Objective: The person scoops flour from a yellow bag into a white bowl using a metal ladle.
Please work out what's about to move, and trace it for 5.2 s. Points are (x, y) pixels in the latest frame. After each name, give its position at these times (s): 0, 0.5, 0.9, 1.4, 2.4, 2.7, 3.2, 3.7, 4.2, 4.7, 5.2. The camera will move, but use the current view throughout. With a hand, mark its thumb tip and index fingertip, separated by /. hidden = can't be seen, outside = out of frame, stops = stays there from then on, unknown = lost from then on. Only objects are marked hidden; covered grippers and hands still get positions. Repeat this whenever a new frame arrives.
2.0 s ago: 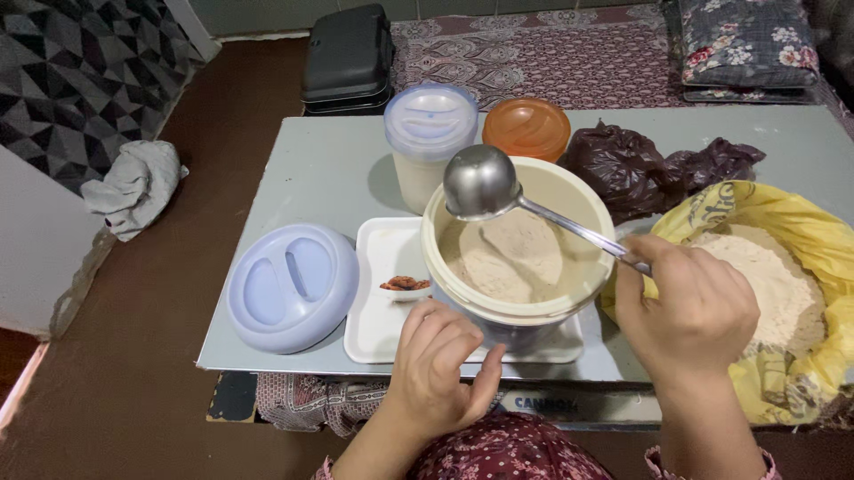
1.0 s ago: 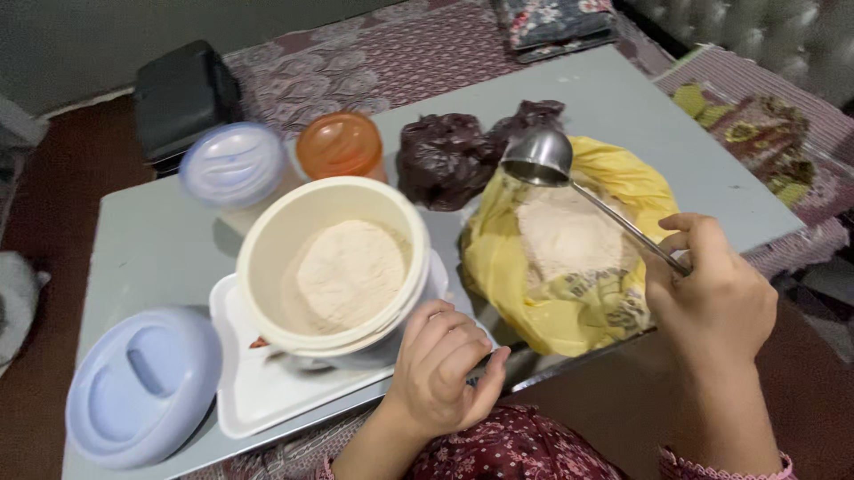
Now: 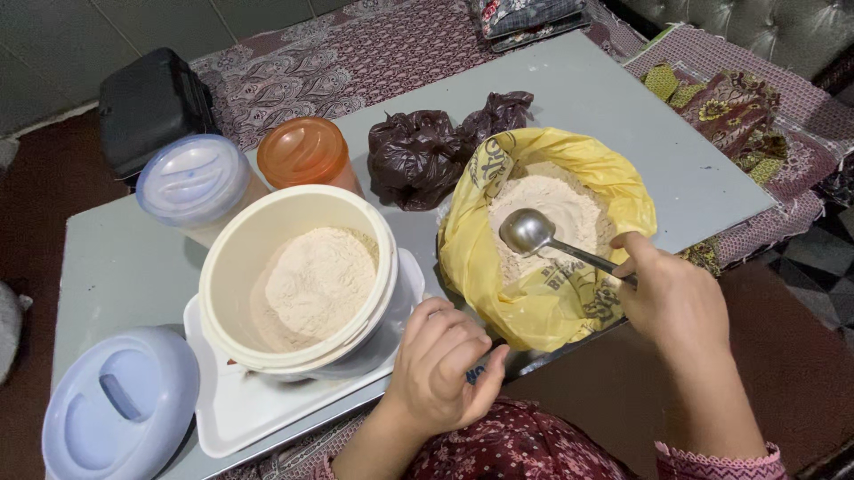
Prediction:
metal ladle: (554, 244) (555, 262) (557, 260) (560, 260) (429, 203) (362, 246) (349, 276) (371, 263) (486, 228) (565, 221) (587, 214)
left hand: (504, 347)/(481, 339) (499, 356)/(475, 349) (495, 361)/(470, 355) (492, 365)/(466, 360) (374, 387)/(331, 394) (329, 395)/(272, 404) (301, 401)/(230, 419) (326, 404)/(263, 417) (432, 382)/(396, 383) (527, 327)/(509, 280) (503, 268)/(454, 217)
right hand: (629, 287)/(619, 245) (635, 304)/(622, 263) (618, 307)/(620, 264) (613, 317)/(630, 272) (501, 281)/(524, 241) (452, 297)/(466, 258) (451, 300)/(460, 282) (472, 293)/(487, 286) (580, 282)/(596, 268) (646, 265)/(654, 254) (655, 247)/(667, 238)

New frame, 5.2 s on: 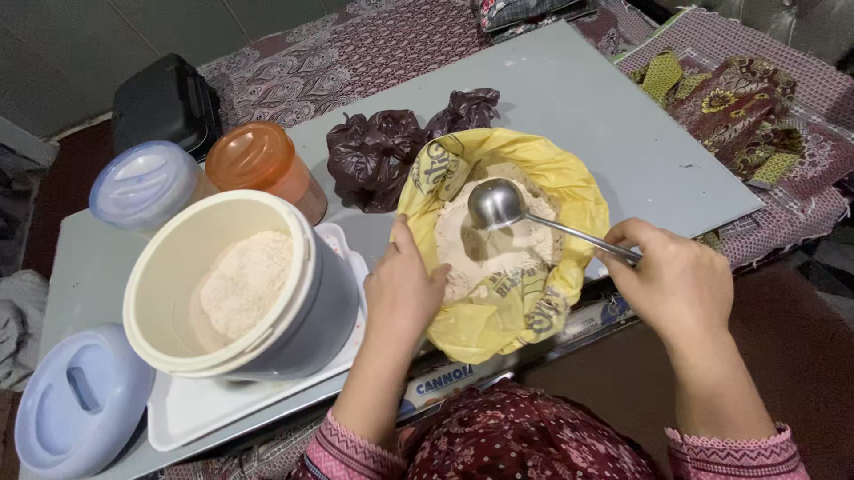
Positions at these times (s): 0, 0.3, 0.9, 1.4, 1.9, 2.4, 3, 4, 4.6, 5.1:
metal ladle: (531, 217) (540, 213) (548, 208) (538, 218) (524, 234) (516, 248) (510, 259) (418, 200) (309, 248) (309, 222)
yellow plastic bag of flour: (500, 245) (500, 238) (517, 220) (501, 235) (488, 238) stops
left hand: (444, 272)/(396, 220) (411, 243)/(391, 206) (449, 186)/(446, 146) (422, 227)/(403, 183) (498, 276)/(483, 223) (474, 307)/(436, 258) (428, 319)/(429, 269) (259, 333)/(193, 323) (220, 359)/(142, 318) (225, 353)/(154, 318)
right hand: (598, 253)/(613, 244) (610, 245)/(626, 236) (612, 244)/(627, 233) (602, 249)/(610, 241) (602, 267)/(590, 264) (599, 288)/(583, 279) (563, 321)/(572, 293) (476, 286)/(496, 248) (388, 285)/(390, 253) (386, 256)/(390, 252)

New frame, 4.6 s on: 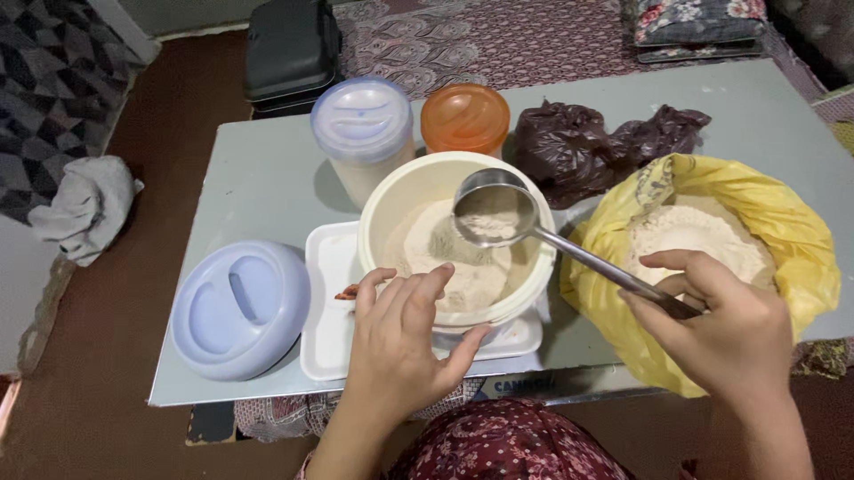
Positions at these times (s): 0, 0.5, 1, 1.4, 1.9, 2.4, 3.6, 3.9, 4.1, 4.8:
metal ladle: (540, 233) (563, 208) (556, 208) (588, 210) (720, 216) (714, 224) (791, 272) (779, 277) (772, 282) (756, 308)
left hand: (484, 328)/(445, 267) (486, 322)/(450, 270) (493, 326)/(460, 277) (527, 336)/(506, 293) (635, 339)/(629, 239) (603, 319)/(545, 216) (684, 323)/(683, 258) (701, 432)/(763, 330) (685, 391)/(758, 326) (691, 394)/(747, 316)
right hand: (635, 297)/(653, 266) (652, 269)/(671, 268) (662, 266)/(666, 280) (642, 293)/(664, 271) (751, 311)/(797, 284) (749, 315)/(796, 288) outside outside outside (839, 378)/(838, 335)

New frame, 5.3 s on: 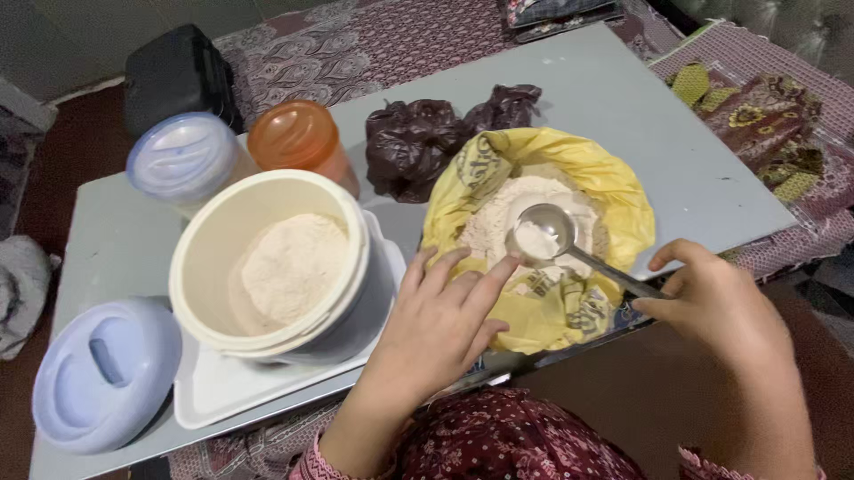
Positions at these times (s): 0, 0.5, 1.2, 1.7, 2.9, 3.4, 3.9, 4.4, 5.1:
metal ladle: (575, 251) (539, 205) (344, 192) (356, 229) (265, 248) (270, 240) (467, 181) (585, 208) (550, 239)
left hand: (502, 325)/(508, 254) (414, 306)/(359, 249) (291, 317)/(195, 264) (285, 340)/(196, 281) (246, 355)/(121, 316) (268, 351)/(139, 316) (383, 348)/(305, 292) (499, 314)/(472, 254) (502, 310)/(469, 258)
right hand: (643, 313)/(659, 272) (612, 277)/(649, 231) (419, 244)/(433, 194) (436, 262)/(447, 222) (353, 277)/(341, 248) (360, 274)/(350, 245) (527, 260)/(553, 237) (645, 281)/(666, 245) (598, 284)/(611, 243)

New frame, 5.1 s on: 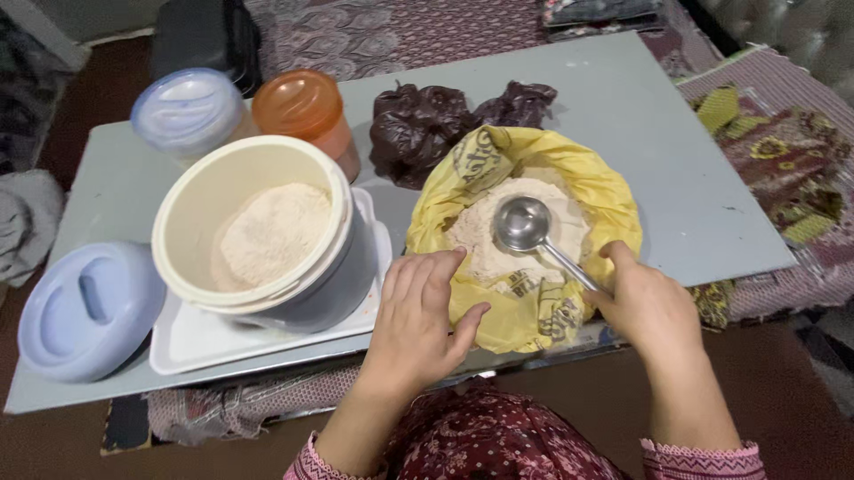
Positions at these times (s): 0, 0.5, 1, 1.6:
left hand: (482, 305)/(455, 248) (389, 317)/(341, 290) (185, 257)/(129, 230) (199, 258)/(171, 211)
right hand: (586, 296)/(607, 257) (431, 298)/(436, 251) (320, 203)/(368, 146) (332, 229)/(358, 157)

